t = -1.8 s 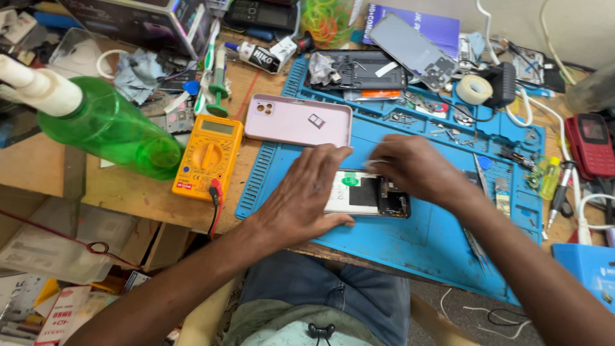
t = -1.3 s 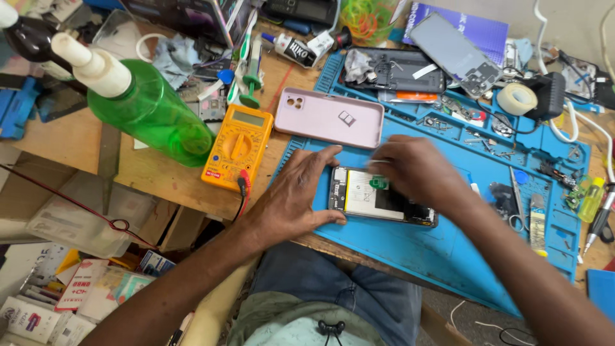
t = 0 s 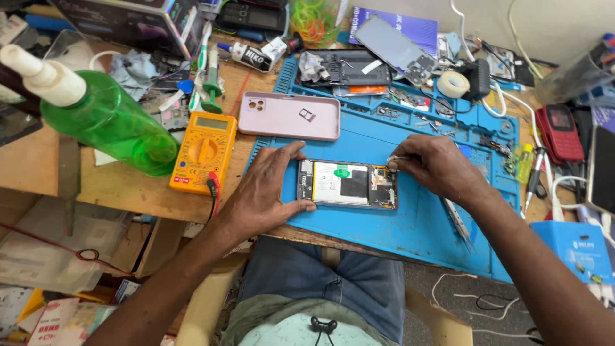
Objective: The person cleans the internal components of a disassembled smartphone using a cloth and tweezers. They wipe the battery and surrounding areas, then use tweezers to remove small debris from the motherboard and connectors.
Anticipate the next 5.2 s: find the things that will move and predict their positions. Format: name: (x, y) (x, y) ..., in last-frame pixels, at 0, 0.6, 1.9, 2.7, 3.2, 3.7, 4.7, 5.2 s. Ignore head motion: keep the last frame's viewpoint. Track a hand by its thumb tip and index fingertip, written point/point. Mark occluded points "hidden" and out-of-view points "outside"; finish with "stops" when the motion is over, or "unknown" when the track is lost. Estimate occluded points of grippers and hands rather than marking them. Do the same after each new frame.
crumpled white cleaning cloth: (394, 161) (399, 177) (406, 148) stops
long metal tweezers: (455, 217) hidden (455, 180) (506, 228) (463, 278) (443, 201) (426, 203) (429, 201)
left hand: (310, 213)/(300, 145) (313, 209)/(303, 143) (287, 256)/(281, 206) (305, 284)/(313, 256) (374, 248)/(374, 245) (350, 206)/(357, 169) stops
right hand: (398, 165)/(399, 160) (395, 171)/(404, 173) (472, 209)/(477, 180) (465, 214)/(475, 199) (428, 272)/(431, 255) (411, 186)/(417, 172) (396, 182)/(399, 166) (399, 181)/(402, 167)

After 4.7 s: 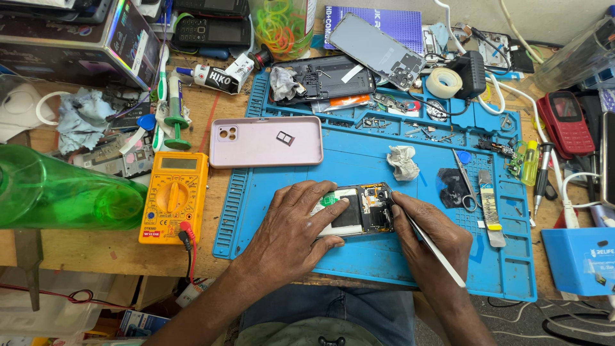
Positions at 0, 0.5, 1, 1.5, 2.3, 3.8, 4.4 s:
long metal tweezers: (429, 244) (432, 242) (430, 244) (440, 282) (459, 289) (461, 291) (478, 288)
left hand: (342, 246)/(343, 204) (343, 246)/(344, 203) (342, 247)/(344, 204) (341, 249)/(344, 206) (339, 250)/(337, 198) (344, 254)/(346, 208) (376, 251)/(391, 229)
right hand: (393, 212)/(395, 194) (397, 211)/(399, 194) (399, 211)/(401, 197) (406, 242)/(407, 226) (417, 257)/(413, 243) (418, 260)/(418, 245) (442, 255)/(442, 239)

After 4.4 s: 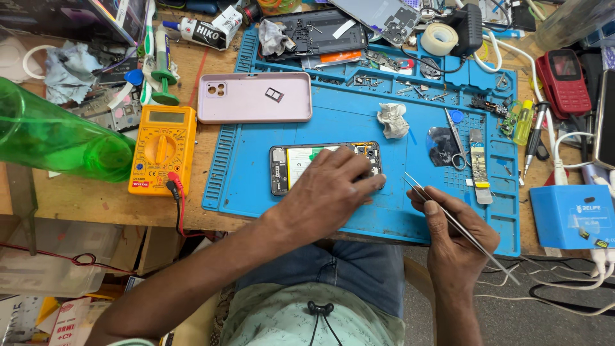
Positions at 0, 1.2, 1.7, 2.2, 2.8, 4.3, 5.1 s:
opened smartphone with exposed battery: (325, 168) (326, 166) (335, 178) (340, 164) (350, 165) (350, 165) (331, 164)
long metal tweezers: (461, 229) (530, 204) (437, 177) stops
black and silver precision screwdriver: (533, 138) (533, 138) (533, 138) hidden hidden (440, 233) (343, 163)
left hand: (365, 200)/(381, 179) (343, 163)/(328, 153) (334, 185)/(331, 156) (311, 178)/(308, 141) (301, 193)/(302, 124) (364, 245)/(372, 233) (297, 186)/(303, 121)
right hand: (430, 203)/(431, 189) (492, 189)/(465, 207) (438, 207)/(457, 179) (364, 210)/(388, 144) (536, 143)/(542, 137) (418, 244)/(443, 224) (338, 176)/(370, 133)

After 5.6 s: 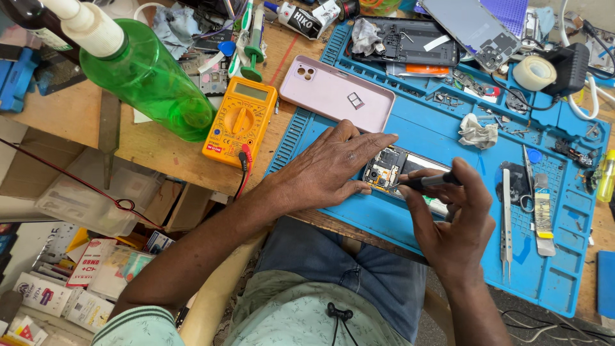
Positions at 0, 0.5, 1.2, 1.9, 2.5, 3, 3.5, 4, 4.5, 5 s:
opened smartphone with exposed battery: (413, 180) (425, 187) (425, 187) (425, 187) (421, 182) (418, 177) (427, 187) (437, 186) (466, 194) (445, 187)
black and silver precision screwdriver: (428, 181) (423, 179) (407, 159) (410, 164) (436, 160) (424, 163) (421, 167) (471, 184) (488, 221) (491, 229)
left hand: (367, 192)/(396, 132) (414, 193)/(430, 143) (400, 183)/(422, 133) (394, 181)/(414, 141) (381, 180)/(389, 168) (375, 188)/(387, 161) (391, 180)/(402, 175) (379, 189)/(383, 185) (385, 195)/(392, 185) (388, 172)/(391, 157)
right hand: (406, 189)/(457, 156) (418, 190)/(439, 153) (402, 168)/(410, 129) (409, 174)/(419, 130) (423, 174)/(473, 118) (413, 178)/(448, 128) (412, 176)/(435, 126) (461, 205)/(520, 169) (468, 230)/(540, 205) (470, 231)/(545, 206)

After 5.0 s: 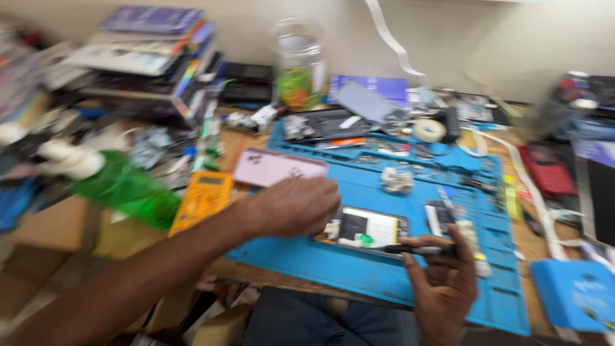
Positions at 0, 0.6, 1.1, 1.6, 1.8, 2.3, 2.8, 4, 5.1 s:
opened smartphone with exposed battery: (360, 231) (360, 231) (338, 212) (339, 211) (337, 213) (340, 218) stops
black and silver precision screwdriver: (418, 250) (414, 212) (348, 204) (343, 203) (332, 204) (332, 198) (337, 197) (333, 200) (360, 188)
left hand: (324, 217)/(324, 204) (306, 182)/(306, 167) (319, 234)/(324, 180) (319, 232)/(325, 179) (318, 218)/(328, 168) (331, 215)/(345, 166) (334, 222)/(343, 173) (327, 213)/(332, 188) (306, 198)/(304, 192)
right hand: (405, 255)/(451, 221) (402, 218)/(445, 188) (345, 209)/(354, 174) (335, 209)/(343, 175) (333, 214)/(324, 173) (332, 210)/(322, 170) (334, 209)/(325, 172) (334, 213)/(333, 170) (356, 197)/(377, 153)

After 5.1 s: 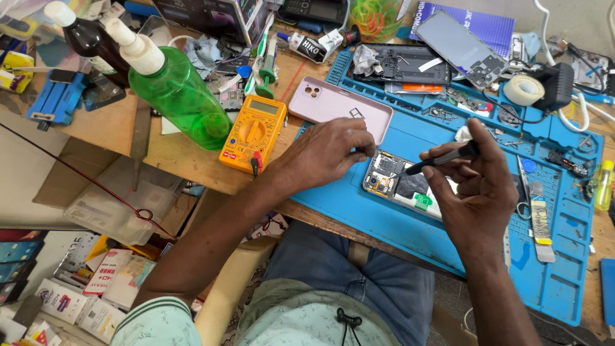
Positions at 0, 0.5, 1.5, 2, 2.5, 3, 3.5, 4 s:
black and silver precision screwdriver: (437, 160) (424, 158) (465, 167) (440, 160) (428, 161) (401, 157) (412, 156) (413, 155)
left hand: (369, 161)/(367, 153) (358, 169)/(362, 161) (366, 134)/(377, 136) (376, 199)/(396, 140) (378, 203)/(393, 143) (389, 169)/(411, 115) (399, 154)/(418, 110) (407, 167)/(429, 112)
right hand: (428, 169)/(472, 123) (417, 168)/(454, 122) (456, 172)/(513, 130) (431, 162)/(474, 120) (421, 166)/(453, 127) (399, 172)/(404, 123) (407, 161)/(416, 124) (401, 165)/(419, 121)

